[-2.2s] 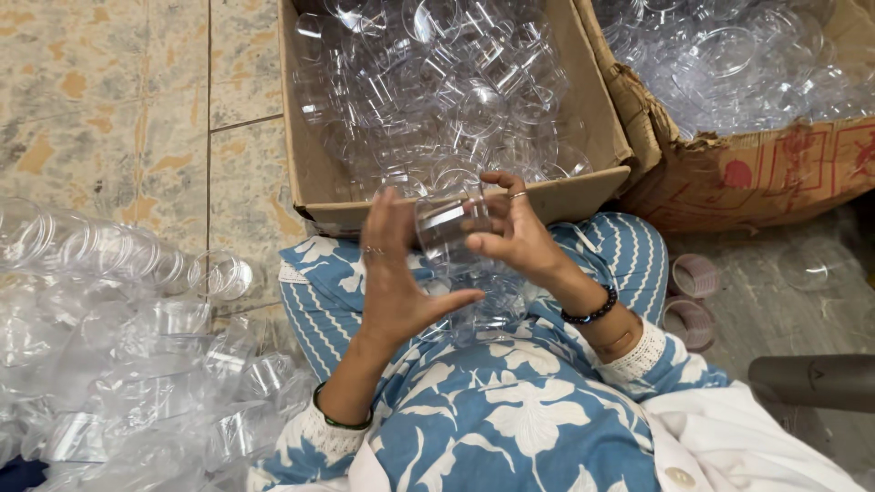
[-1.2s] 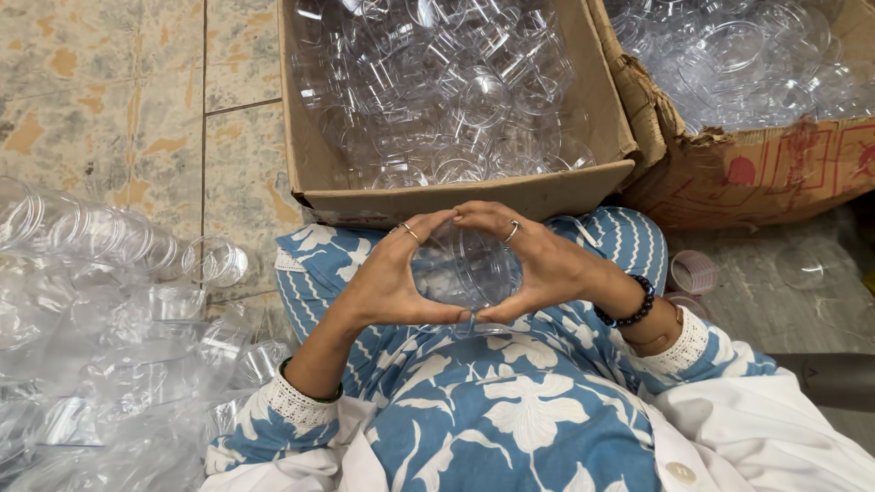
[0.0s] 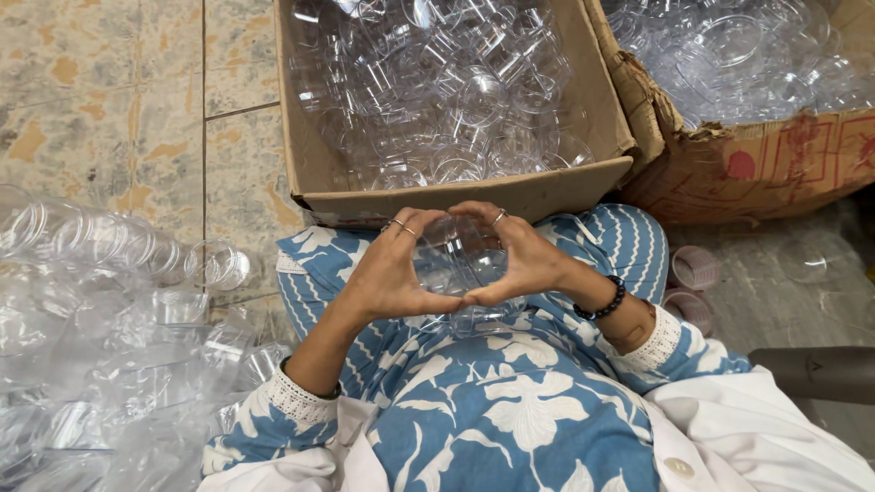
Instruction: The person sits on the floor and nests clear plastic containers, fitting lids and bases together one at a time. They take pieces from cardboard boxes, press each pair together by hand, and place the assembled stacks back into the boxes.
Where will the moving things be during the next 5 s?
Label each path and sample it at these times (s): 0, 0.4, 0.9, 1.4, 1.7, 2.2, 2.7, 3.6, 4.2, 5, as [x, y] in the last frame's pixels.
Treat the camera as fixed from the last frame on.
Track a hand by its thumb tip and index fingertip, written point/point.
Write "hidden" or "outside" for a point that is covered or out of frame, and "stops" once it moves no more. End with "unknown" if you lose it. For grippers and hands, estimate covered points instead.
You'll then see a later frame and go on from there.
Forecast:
clear plastic container base: [462, 257] [465, 252] [436, 257] [425, 263] [424, 261] [430, 261] [417, 267] [377, 267] [384, 252] [381, 241]
clear round plastic lid: [451, 256] [456, 251] [429, 255] [420, 261] [416, 260] [428, 259] [412, 265] [375, 265] [379, 250] [380, 239]
left hand: [458, 303]/[440, 214] [466, 304]/[443, 203] [443, 301]/[400, 217] [437, 319]/[384, 225] [431, 299]/[384, 224] [436, 305]/[397, 223] [429, 312]/[385, 232] [399, 297]/[353, 236] [397, 292]/[349, 218] [411, 280]/[351, 205]
right hand: [473, 303]/[453, 210] [475, 296]/[457, 205] [432, 289]/[419, 220] [427, 299]/[412, 220] [434, 301]/[416, 211] [436, 307]/[412, 216] [424, 310]/[396, 227] [372, 301]/[361, 233] [382, 272]/[372, 217] [402, 249]/[393, 203]

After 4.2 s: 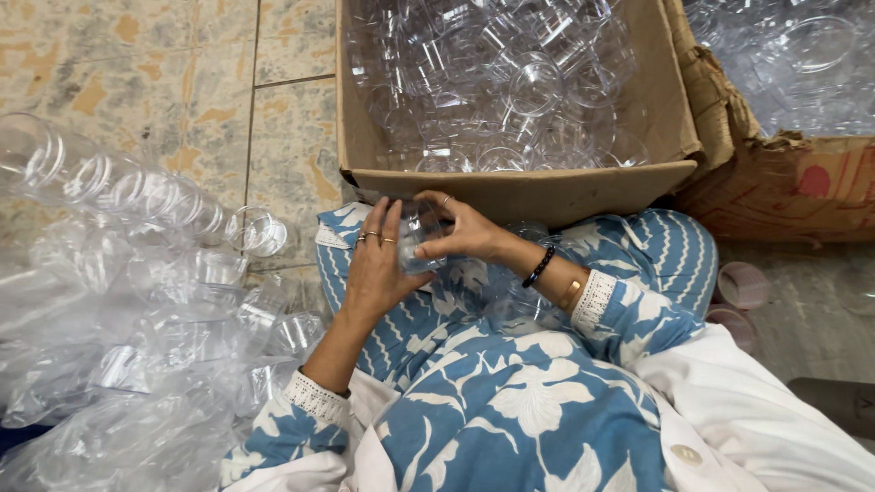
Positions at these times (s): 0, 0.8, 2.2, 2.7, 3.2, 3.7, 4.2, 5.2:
clear plastic container base: [421, 235] [422, 224] [263, 234] stops
clear round plastic lid: [417, 232] [420, 221] [263, 231] stops
clear round plastic lid: hidden hidden hidden [454, 251] [432, 234] [478, 223] [491, 236] [500, 243]
clear plastic container base: hidden hidden hidden hidden [519, 249] [532, 222] [523, 240] [528, 242]
left hand: [434, 276]/[395, 198] [452, 266]/[403, 185] [228, 226]/[251, 246] [430, 302]/[419, 221] [367, 227]/[446, 203] [428, 205]/[488, 188] [448, 203]/[495, 204] [497, 233]/[480, 183]
right hand: [422, 255]/[414, 199] [446, 234]/[439, 187] [478, 284]/[477, 248] [499, 238]/[490, 234] [519, 269]/[528, 249] [517, 272]/[552, 177] [512, 300]/[534, 186] [519, 296]/[525, 195]

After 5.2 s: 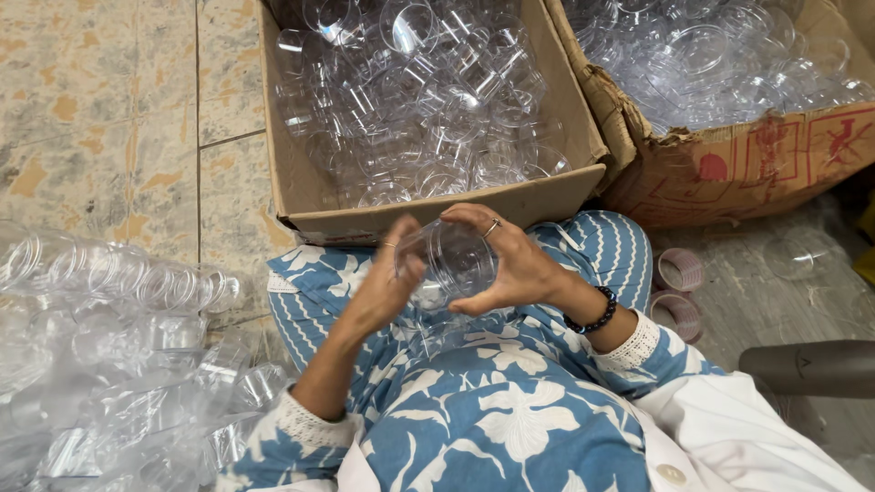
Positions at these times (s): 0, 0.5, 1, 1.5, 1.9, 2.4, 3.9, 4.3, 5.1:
clear round plastic lid: [432, 264] [469, 269] [477, 254] [476, 266] [449, 247] [399, 242] hidden hidden hidden
clear plastic container base: [458, 260] [478, 270] [485, 256] [476, 269] [449, 251] [401, 247] hidden hidden hidden
clear plastic container base: hidden hidden hidden hidden hidden hidden [447, 311] [438, 280] [459, 320]
clear round plastic lid: hidden hidden hidden hidden hidden hidden [510, 237] [532, 284] [468, 317]
left hand: [421, 255]/[412, 211] [469, 321]/[455, 223] [489, 322]/[469, 203] [498, 314]/[485, 220] [442, 257]/[422, 199] [373, 257]/[364, 248] [460, 336]/[425, 315] [454, 328]/[402, 242] [464, 362]/[448, 271]
right hand: [457, 312]/[446, 216] [484, 324]/[472, 230] [490, 306]/[497, 217] [482, 321]/[481, 221] [480, 260]/[476, 199] [448, 261]/[444, 218] [537, 266]/[544, 250] [525, 324]/[541, 288] [471, 358]/[456, 281]

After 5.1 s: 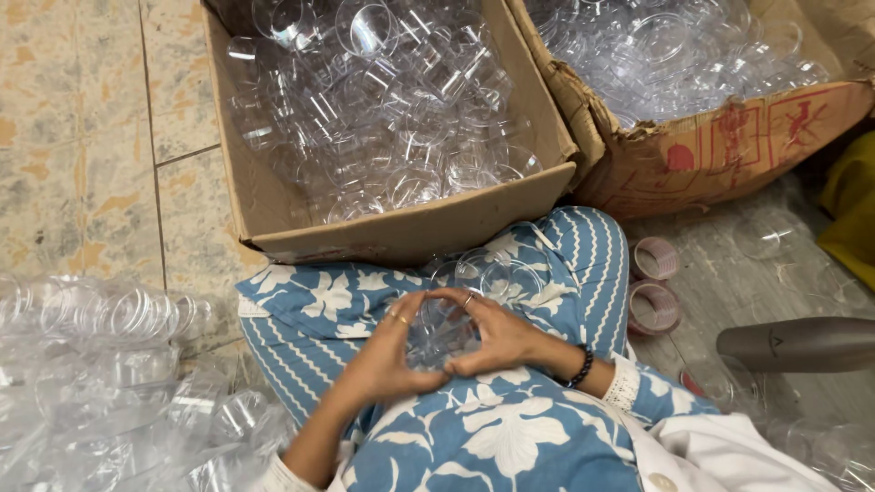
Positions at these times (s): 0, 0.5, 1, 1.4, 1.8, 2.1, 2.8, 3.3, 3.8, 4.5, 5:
clear plastic container base: [440, 332] [413, 306] [420, 318] [427, 317] [429, 324] [428, 322] [435, 316] [434, 312] [412, 297] [152, 293] [77, 305]
clear round plastic lid: [448, 328] [441, 305] [435, 315] [442, 315] [444, 321] [440, 319] [448, 311] [444, 308] [412, 278] [145, 283] [73, 302]
left hand: [448, 376]/[425, 283] [428, 331]/[415, 261] [439, 360]/[419, 277] [444, 357]/[429, 262] [447, 366]/[428, 260] [455, 366]/[419, 260] [464, 352]/[436, 248] [462, 350]/[430, 250] [386, 262]/[388, 237] [207, 290]/[125, 304] [129, 289]/[44, 315]
right hand: [455, 371]/[434, 292] [460, 341]/[440, 253] [463, 357]/[437, 269] [470, 359]/[437, 269] [469, 363]/[437, 270] [461, 355]/[436, 260] [468, 342]/[451, 257] [458, 342]/[443, 260] [436, 328]/[429, 257] [384, 313]/[369, 243] [483, 256]/[487, 225]

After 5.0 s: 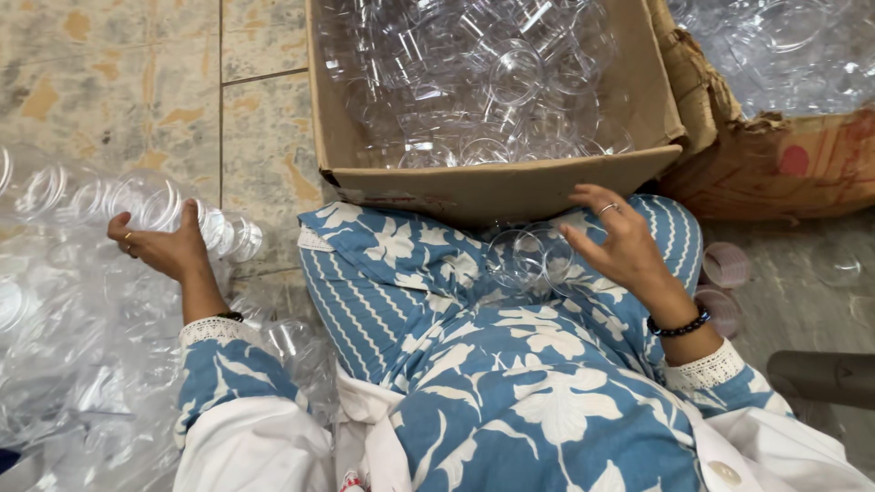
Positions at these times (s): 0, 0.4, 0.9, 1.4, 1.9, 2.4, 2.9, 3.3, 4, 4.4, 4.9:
clear plastic container base: [148, 208] [165, 212] [171, 205] [162, 206] [175, 211] [152, 203] stops
clear round plastic lid: hidden hidden hidden hidden hidden [515, 255] [636, 262] [631, 270] [618, 247] [616, 239] [636, 197]
clear plastic container base: hidden hidden hidden hidden hidden hidden hidden hidden hidden [506, 74] [533, 135]
clear round plastic lid: hidden hidden hidden hidden hidden hidden [516, 257] [512, 263] [486, 256] stops
left hand: [194, 202]/[117, 212] [233, 219]/[133, 251] [241, 215]/[159, 245] [232, 213]/[150, 239] [244, 227]/[164, 253] [373, 245]/[340, 222] [511, 290]/[500, 237] [513, 255]/[497, 242] [530, 103]/[490, 47] [532, 72]/[472, 26] [539, 189]/[491, 72]
right hand: [565, 229]/[575, 196] [524, 250]/[527, 218] [506, 249]/[508, 221] [497, 254]/[498, 228] [496, 249]/[497, 223] [488, 313]/[486, 274] [645, 254]/[643, 229] [598, 295]/[632, 238] [598, 261]/[629, 219] [597, 257]/[629, 218] [602, 237]/[655, 164]

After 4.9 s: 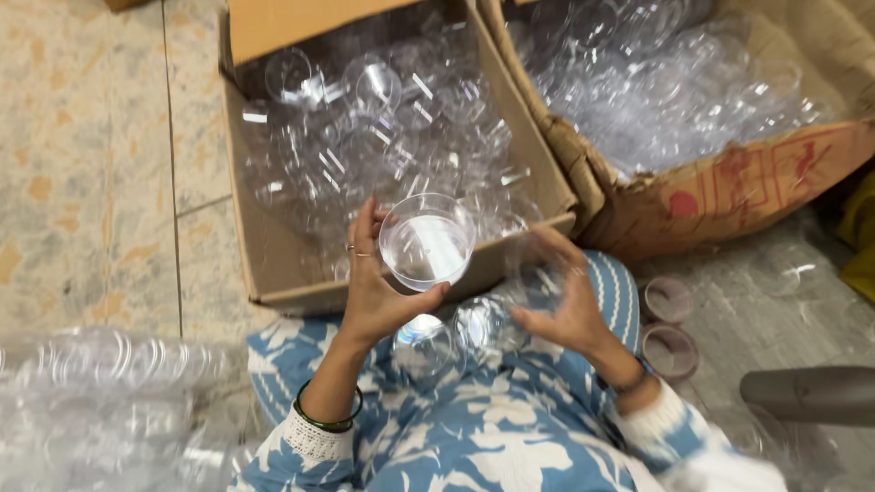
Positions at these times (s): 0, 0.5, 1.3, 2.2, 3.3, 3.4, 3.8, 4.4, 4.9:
clear round plastic lid: [539, 273] [456, 323] [460, 339] [462, 340] [447, 329] [413, 320] [424, 325] [406, 327] [385, 352]
clear plastic container base: [427, 242] [378, 294] [441, 344] [452, 343] [441, 332] [417, 333] [424, 345] [406, 346] [380, 361]
left hand: [446, 286]/[374, 199] [343, 311]/[392, 282] [460, 388]/[424, 303] [466, 383]/[416, 303] [456, 373]/[412, 292] [429, 349]/[405, 287] [378, 361]/[382, 298] [381, 363]/[374, 302] [376, 368]/[345, 326]
right hand: [518, 316]/[548, 241] [445, 368]/[450, 284] [460, 388]/[447, 303] [460, 384]/[465, 295] [449, 388]/[445, 301] [456, 396]/[445, 309] [442, 387]/[444, 310] [427, 391]/[434, 305] [421, 384]/[404, 326]

